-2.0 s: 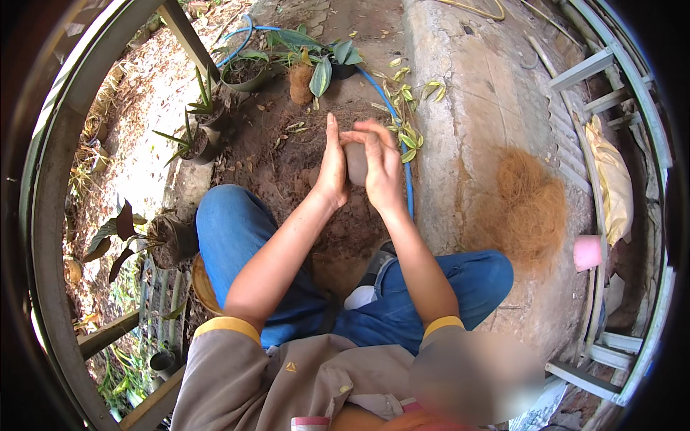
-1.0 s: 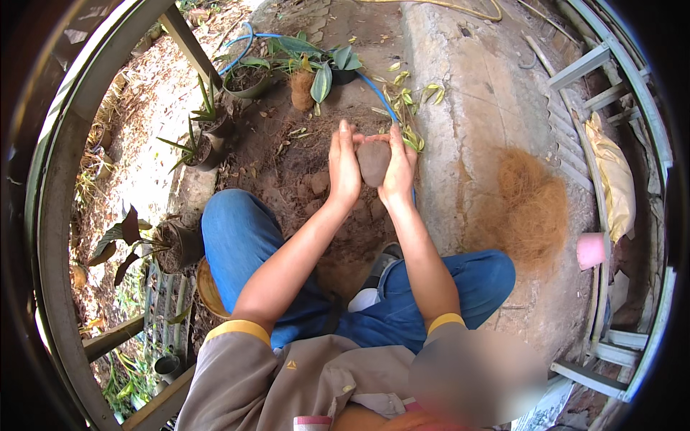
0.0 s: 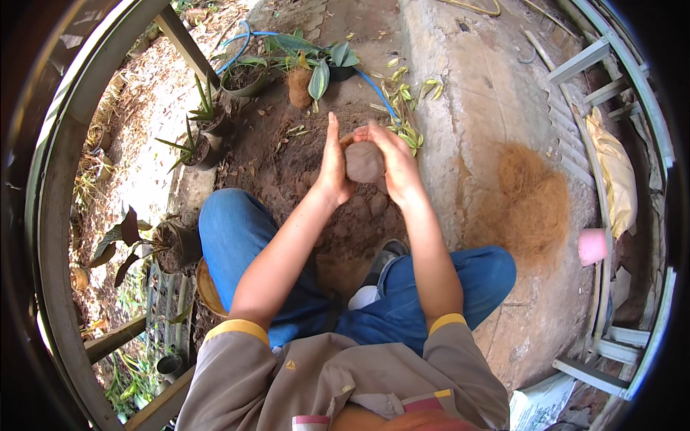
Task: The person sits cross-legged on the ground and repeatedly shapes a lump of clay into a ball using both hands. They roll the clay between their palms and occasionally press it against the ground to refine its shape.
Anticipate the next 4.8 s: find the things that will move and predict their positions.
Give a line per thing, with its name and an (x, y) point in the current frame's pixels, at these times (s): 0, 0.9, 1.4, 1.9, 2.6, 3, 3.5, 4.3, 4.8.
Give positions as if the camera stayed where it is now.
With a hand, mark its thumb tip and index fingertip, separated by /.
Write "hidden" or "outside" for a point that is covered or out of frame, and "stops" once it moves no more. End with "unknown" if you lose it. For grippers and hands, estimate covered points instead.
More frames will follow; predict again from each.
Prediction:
left hand: (332, 114)/(364, 125) (350, 119)/(355, 115) (334, 120)/(357, 119) (322, 119)/(329, 123) (317, 113)/(346, 115) (326, 119)/(365, 126) (323, 114)/(355, 123) (324, 112)/(366, 121) (303, 117)/(339, 130)
right hand: (372, 127)/(358, 138) (382, 133)/(361, 132) (365, 131)/(360, 138) (359, 136)/(355, 149) (372, 129)/(354, 131) (386, 121)/(361, 133) (376, 127)/(362, 124) (376, 128)/(366, 133) (363, 137)/(348, 145)

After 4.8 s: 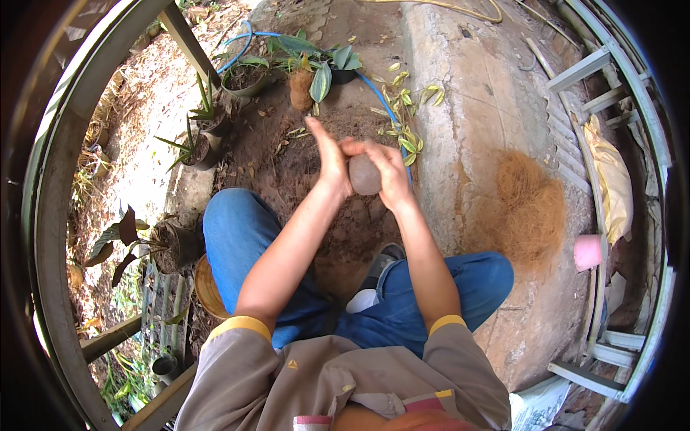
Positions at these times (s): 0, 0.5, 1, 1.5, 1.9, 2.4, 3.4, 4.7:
smooth clay ball: (364, 175) (362, 172) (374, 161) (366, 169) (365, 161) (364, 165) (383, 162) (357, 164)
left hand: (304, 120)/(339, 134) (321, 126)/(354, 132) (324, 124)/(359, 134) (333, 124)/(367, 134) (330, 123)/(353, 130) (332, 121)/(354, 131) (369, 127)/(351, 117) (331, 114)/(340, 114)
right hand: (365, 142)/(349, 149) (362, 142)/(355, 149) (387, 129)/(367, 138) (382, 130)/(362, 136) (369, 135)/(358, 137) (378, 128)/(359, 139) (408, 125)/(373, 122) (362, 135)/(352, 137)

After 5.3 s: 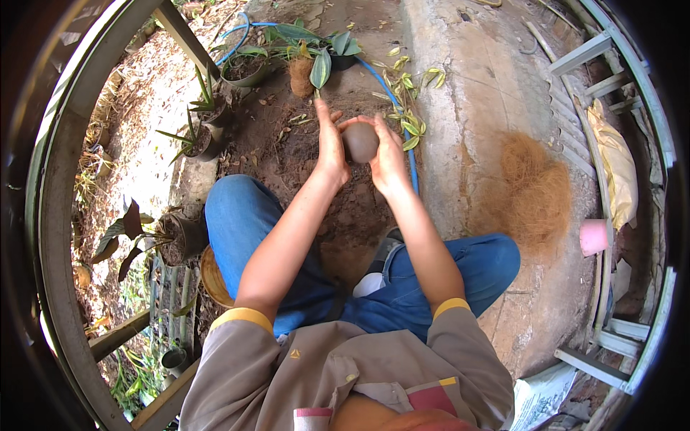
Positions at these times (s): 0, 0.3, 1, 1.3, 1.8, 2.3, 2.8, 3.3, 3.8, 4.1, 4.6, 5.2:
smooth clay ball: (360, 142) (365, 149) (376, 145) (369, 144) (366, 145) (366, 155) (366, 154) (375, 144) (356, 136) (335, 140) (333, 155) hidden
small rough clay lump: hidden hidden hidden hidden hidden hidden hidden hidden (384, 190) (387, 187) (389, 185) (371, 179)
left hand: (313, 100)/(344, 113) (317, 110)/(358, 120) (336, 108)/(383, 116) (328, 109)/(384, 118) (329, 107)/(377, 116) (322, 115)/(378, 122) (329, 115)/(379, 124) (323, 105)/(356, 107) (331, 101)/(368, 115) (328, 111)/(335, 122) (347, 160)/(336, 153) (352, 194)/(345, 178)
right hand: (374, 117)/(357, 121) (368, 120)/(357, 125) (384, 122)/(367, 124) (377, 122)/(366, 119) (361, 127)/(355, 120) (371, 127)/(359, 128) (369, 117)/(360, 129) (399, 109)/(368, 117) (410, 102)/(393, 104) (370, 196)/(366, 175) (386, 192)/(393, 174) (380, 171)/(386, 170)

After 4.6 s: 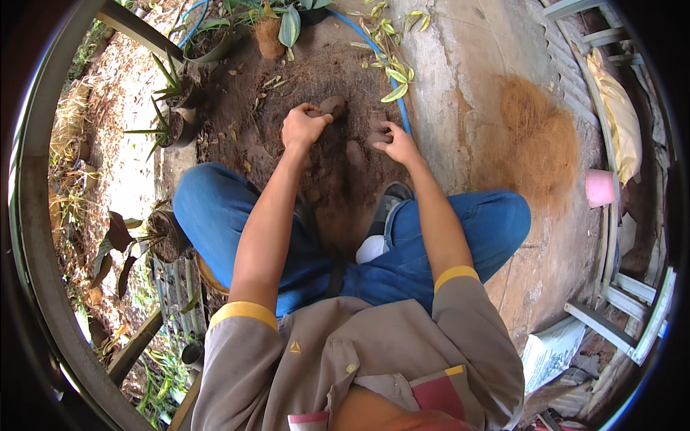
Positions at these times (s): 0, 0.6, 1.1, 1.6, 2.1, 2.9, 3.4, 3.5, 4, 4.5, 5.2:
smooth clay ball: (313, 116) hidden hidden (343, 145) (341, 149) hidden hidden hidden (341, 148) (325, 138) (336, 141)
small rough clay lump: (379, 138) (359, 134) (378, 123) (365, 125) (356, 120) (354, 124) (372, 145) (371, 145) (366, 130) (366, 136) (365, 143)
left hand: (328, 120)/(315, 113) (339, 154)/(330, 138) (342, 160)/(334, 150) (363, 133)/(350, 124) (361, 137)/(339, 125) (360, 141)/(350, 117) (346, 158)/(338, 139) (348, 157)/(338, 138) (359, 129)/(348, 127) (330, 114)/(322, 121) (332, 115)/(330, 125)
right hand: (376, 147)/(382, 126) (367, 125)/(373, 123) (369, 128)/(387, 117) (379, 122)/(368, 112) (361, 123)/(359, 112) (364, 128)/(363, 120) (367, 157)/(374, 134) (368, 155)/(376, 135) (369, 132)/(368, 122) (377, 124)/(375, 126) (359, 129)/(354, 129)

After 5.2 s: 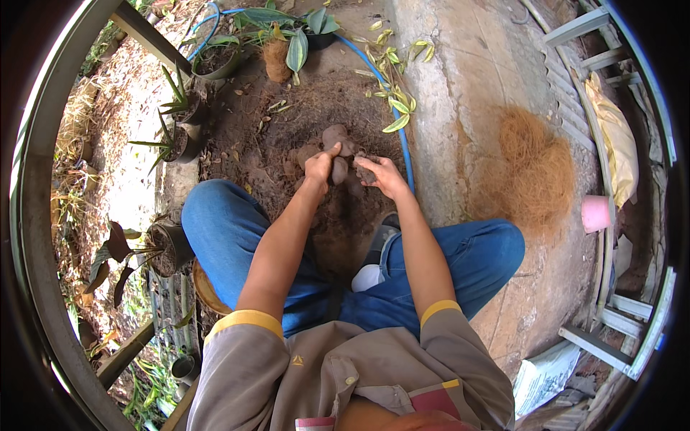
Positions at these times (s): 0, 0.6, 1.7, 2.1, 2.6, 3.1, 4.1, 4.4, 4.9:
smooth clay ball: (337, 169) (334, 170) (334, 145) (335, 144) (339, 146) (339, 147) (346, 153) (351, 155) (350, 149)
small rough clay lump: (367, 172) hidden hidden (395, 134) (386, 126) (378, 128) (388, 132) (378, 129) (374, 142)
left hand: (335, 143)/(333, 153) (336, 149)/(323, 151) (324, 117)/(340, 128) (322, 113)/(341, 126) (328, 117)/(344, 129) (329, 120)/(341, 129) (341, 127)/(347, 133) (348, 126)/(352, 134) (364, 148)/(359, 135)
right hand: (361, 159)/(356, 158) (387, 151)/(389, 169) (414, 115)/(405, 129) (407, 115)/(387, 118) (407, 110)/(388, 111) (394, 112)/(373, 120) (388, 124)/(385, 118) (374, 131)/(374, 123) (367, 138)/(366, 135)

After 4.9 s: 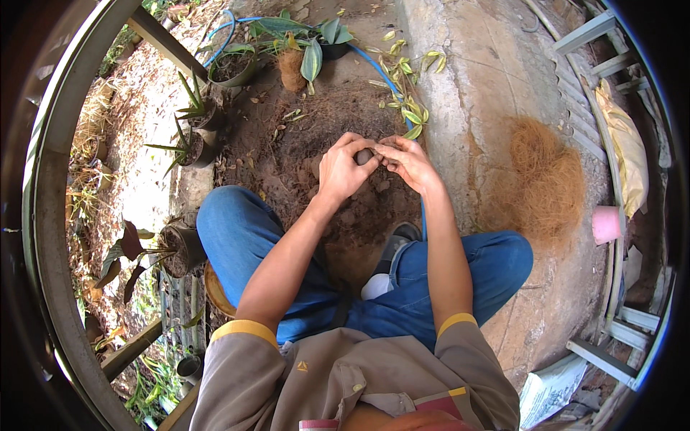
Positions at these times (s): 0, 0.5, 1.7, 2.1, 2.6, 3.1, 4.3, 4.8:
smooth clay ball: (362, 159) (361, 161) (356, 169) (365, 166) (365, 169) (380, 181) (373, 197) (377, 197)
small rough clay lump: (386, 153) (388, 158) (422, 146) (386, 139) (386, 145) (402, 161) (422, 149) (411, 151)
left hand: (376, 159)/(372, 146) (376, 160)/(370, 153) (360, 142)/(360, 150) (383, 154)/(373, 151) (376, 149)/(374, 148) (392, 162)/(391, 165) (392, 173)/(381, 183) (388, 173)/(381, 177)
right hand: (380, 149)/(378, 146) (379, 153)/(376, 152) (428, 135)/(419, 129) (395, 133)/(382, 127) (394, 136)/(383, 130) (421, 128)/(404, 142) (434, 129)/(420, 137) (421, 128)/(414, 142)

